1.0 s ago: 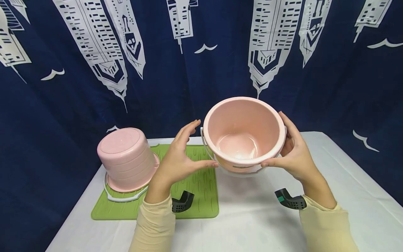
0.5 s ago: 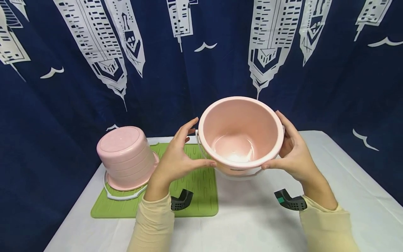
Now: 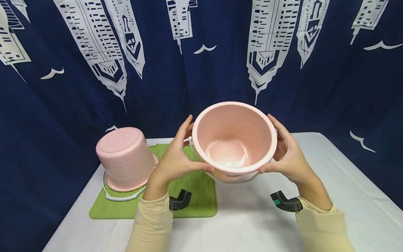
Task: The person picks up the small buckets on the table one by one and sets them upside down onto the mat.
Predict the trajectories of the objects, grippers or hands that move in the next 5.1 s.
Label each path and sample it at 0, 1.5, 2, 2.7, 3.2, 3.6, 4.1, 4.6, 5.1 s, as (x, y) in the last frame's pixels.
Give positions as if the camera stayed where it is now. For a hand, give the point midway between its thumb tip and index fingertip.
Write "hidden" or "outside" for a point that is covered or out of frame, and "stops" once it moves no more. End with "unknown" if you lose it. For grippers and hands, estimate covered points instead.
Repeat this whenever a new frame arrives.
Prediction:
pink plastic bucket with white handle: (234, 142) (230, 150) (233, 141) (239, 135) (237, 135) (234, 136) (229, 137) (225, 142) (232, 151)
left hand: (206, 142) (207, 150) (202, 140) (205, 144) (207, 151) (207, 149) (203, 145) (200, 145) (211, 151)
right hand: (267, 144) (262, 154) (265, 146) (282, 139) (281, 139) (281, 140) (274, 143) (277, 142) (278, 142)

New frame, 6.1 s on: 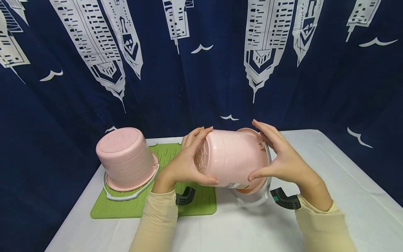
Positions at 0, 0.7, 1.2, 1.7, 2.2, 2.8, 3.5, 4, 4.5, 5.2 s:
pink plastic bucket with white handle: (233, 160) (229, 163) (229, 164) (229, 164) (229, 163) (228, 160) (228, 153) stops
right hand: (255, 150) (241, 158) (237, 163) (233, 163) (232, 162) (236, 158) (244, 150) (245, 150) (246, 150) (251, 149)

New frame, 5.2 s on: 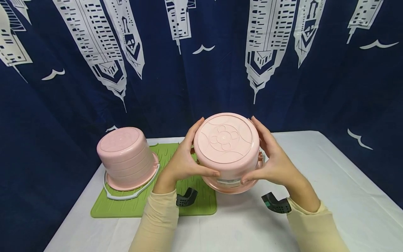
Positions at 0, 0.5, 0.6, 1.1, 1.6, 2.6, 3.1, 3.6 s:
pink plastic bucket with white handle: (228, 152) (228, 152) (229, 151) (227, 146) (228, 148) (207, 151) (202, 151) (189, 155)
left hand: (214, 145) (216, 146) (215, 146) (213, 140) (211, 142) (200, 136) (199, 136) (183, 138)
right hand: (252, 150) (248, 148) (248, 148) (250, 143) (252, 143) (241, 145) unknown

